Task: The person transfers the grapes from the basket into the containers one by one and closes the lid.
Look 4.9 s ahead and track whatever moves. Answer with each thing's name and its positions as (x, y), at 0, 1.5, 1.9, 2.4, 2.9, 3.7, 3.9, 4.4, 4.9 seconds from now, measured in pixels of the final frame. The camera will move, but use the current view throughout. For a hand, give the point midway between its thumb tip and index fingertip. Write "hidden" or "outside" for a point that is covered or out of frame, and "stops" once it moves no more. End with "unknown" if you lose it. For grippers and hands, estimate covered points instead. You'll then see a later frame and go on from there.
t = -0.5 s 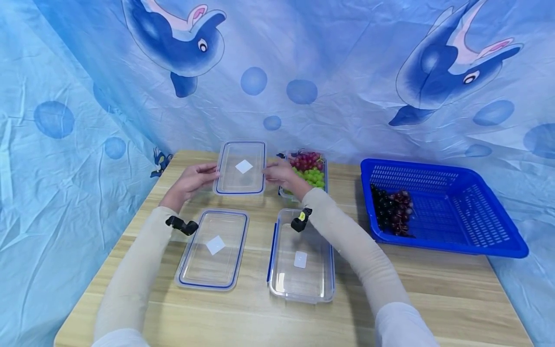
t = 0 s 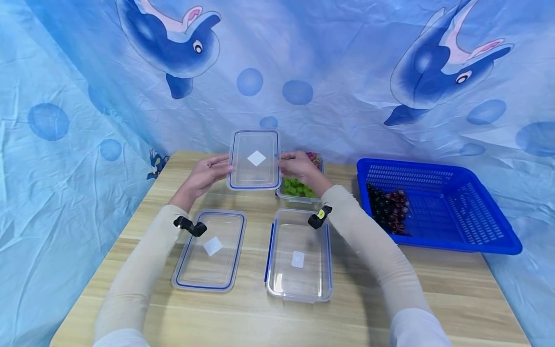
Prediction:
clear plastic lid with blue seal: (255, 160) (303, 136) (307, 131) (309, 137) (305, 149) (306, 154) (305, 155) (304, 163) (304, 169)
left hand: (225, 161) (273, 139) (276, 139) (277, 141) (274, 143) (278, 148) (278, 149) (279, 156) (280, 162)
right hand: (272, 159) (320, 141) (324, 138) (326, 142) (325, 144) (323, 145) (322, 147) (318, 160) (317, 165)

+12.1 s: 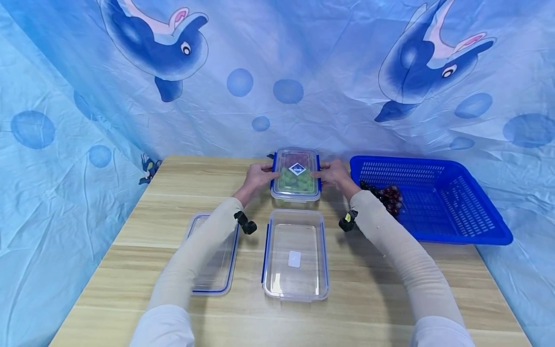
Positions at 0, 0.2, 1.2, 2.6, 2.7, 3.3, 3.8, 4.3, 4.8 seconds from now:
left hand: (272, 170) (272, 171) (267, 191) (268, 272) stops
right hand: (310, 170) (311, 170) (325, 168) (392, 174) (395, 176) (397, 184) (391, 189) stops

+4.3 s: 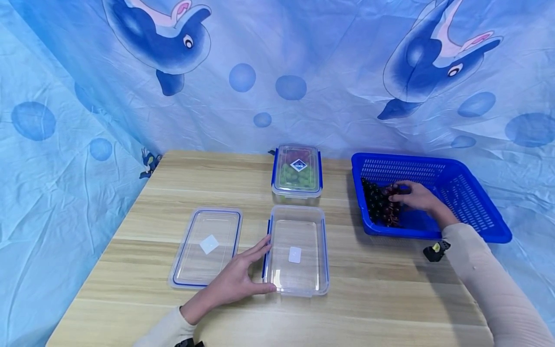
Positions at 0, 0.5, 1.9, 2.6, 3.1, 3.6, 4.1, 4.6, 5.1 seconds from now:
bunch of dark red grapes: (392, 205) (391, 204) (391, 203) (389, 203) (390, 204) (390, 204) (391, 201) (397, 196) (402, 178)
right hand: (392, 191) (390, 190) (395, 190) (389, 189) (394, 191) (394, 193) (397, 189) (404, 182) (417, 169)

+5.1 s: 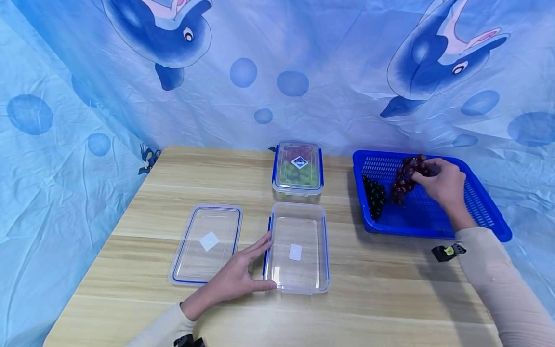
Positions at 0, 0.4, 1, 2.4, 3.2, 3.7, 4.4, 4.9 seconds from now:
bunch of dark red grapes: (408, 177) (411, 167) (387, 167) (296, 239) (289, 244) stops
right hand: (419, 168) (420, 156) (394, 154) (293, 229) (284, 226) (282, 234) (294, 224) (323, 197)

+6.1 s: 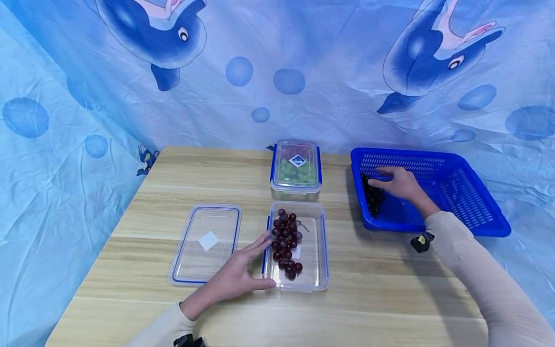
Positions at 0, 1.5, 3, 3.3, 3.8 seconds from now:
bunch of black grapes: (372, 196) (372, 194) (382, 183) (385, 180) (391, 167)
right hand: (370, 175) (366, 184) (388, 169) (392, 165) (399, 155)

